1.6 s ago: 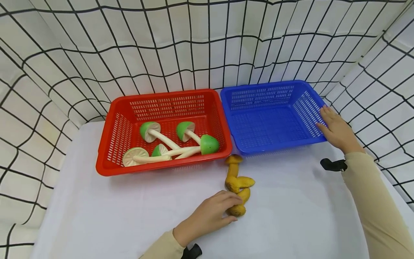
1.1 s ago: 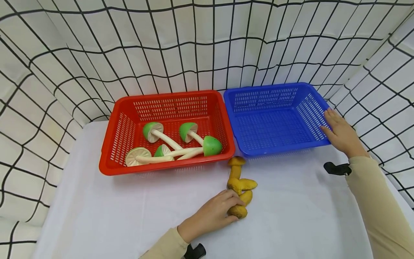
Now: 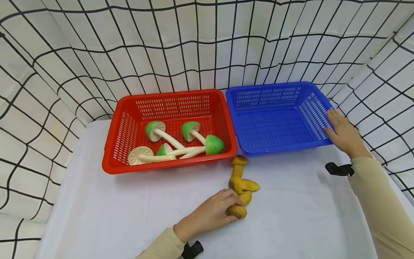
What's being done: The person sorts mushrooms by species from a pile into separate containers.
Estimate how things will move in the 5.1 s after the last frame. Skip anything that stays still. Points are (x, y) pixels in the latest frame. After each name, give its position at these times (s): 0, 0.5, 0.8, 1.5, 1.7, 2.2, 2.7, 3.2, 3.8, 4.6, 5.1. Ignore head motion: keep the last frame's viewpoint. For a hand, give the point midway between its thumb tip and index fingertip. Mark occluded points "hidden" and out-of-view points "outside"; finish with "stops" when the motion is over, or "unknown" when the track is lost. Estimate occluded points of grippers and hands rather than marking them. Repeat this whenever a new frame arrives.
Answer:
yellow toy mushroom with a round cap: (241, 205) (242, 198) (243, 188) (246, 155) (246, 150) (251, 133) (261, 131) (266, 137) (266, 140) (253, 140) (253, 140)
left hand: (232, 212) (234, 205) (234, 195) (237, 162) (238, 156) (243, 134) (255, 132) (261, 136) (260, 137) (252, 134) (247, 153)

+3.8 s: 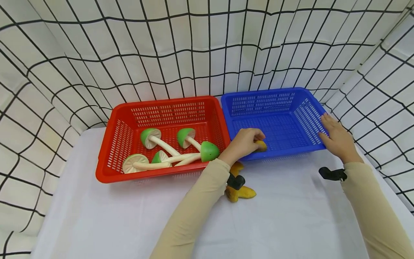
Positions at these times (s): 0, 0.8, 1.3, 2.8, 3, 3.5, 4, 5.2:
yellow toy mushroom with a round cap: (261, 145) (248, 145) stops
left hand: (255, 142) (247, 139) (241, 159) (224, 188) (224, 188) (226, 191) stops

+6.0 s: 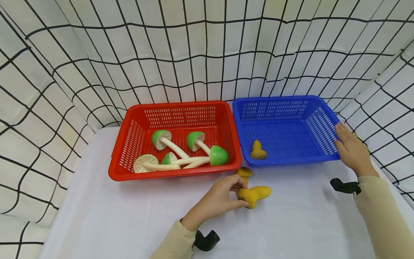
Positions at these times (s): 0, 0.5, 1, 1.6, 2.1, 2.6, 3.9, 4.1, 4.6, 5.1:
yellow toy mushroom with a flat cap: (254, 195) (255, 176) (253, 164) (266, 140) (270, 137) (273, 139) (279, 146) (277, 149) (277, 149) (277, 153)
left hand: (239, 197) (239, 179) (236, 166) (249, 142) (256, 137) (263, 138) (268, 145) (266, 147) (266, 147) (269, 141)

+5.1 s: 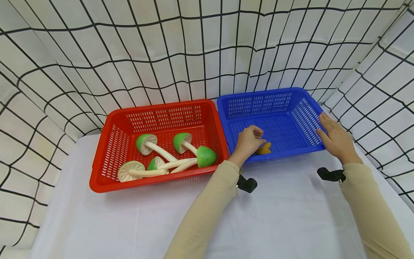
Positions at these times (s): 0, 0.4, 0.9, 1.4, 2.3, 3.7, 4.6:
left hand: (256, 138) (255, 136) (257, 157) (241, 175) (220, 181) (224, 183) (225, 185)

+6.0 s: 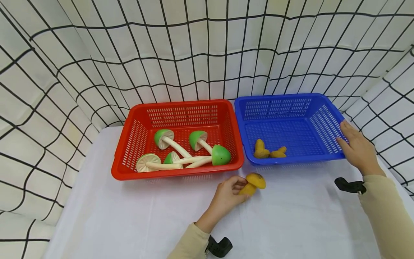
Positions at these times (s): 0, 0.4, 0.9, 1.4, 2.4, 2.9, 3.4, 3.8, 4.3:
yellow toy mushroom with a long stem: (252, 185) (252, 183) (253, 183) (254, 182) (256, 175) (255, 173) (257, 165) (258, 154) (258, 145)
left hand: (240, 189) (241, 187) (241, 187) (242, 186) (244, 179) (242, 177) (244, 170) (245, 158) (246, 149)

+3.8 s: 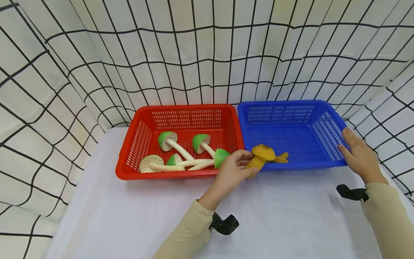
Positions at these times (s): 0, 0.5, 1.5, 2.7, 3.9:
yellow toy mushroom with a long stem: (260, 158) (260, 149) (268, 142) (278, 138) (276, 149)
left hand: (248, 161) (249, 153) (256, 145) (267, 141) (265, 152)

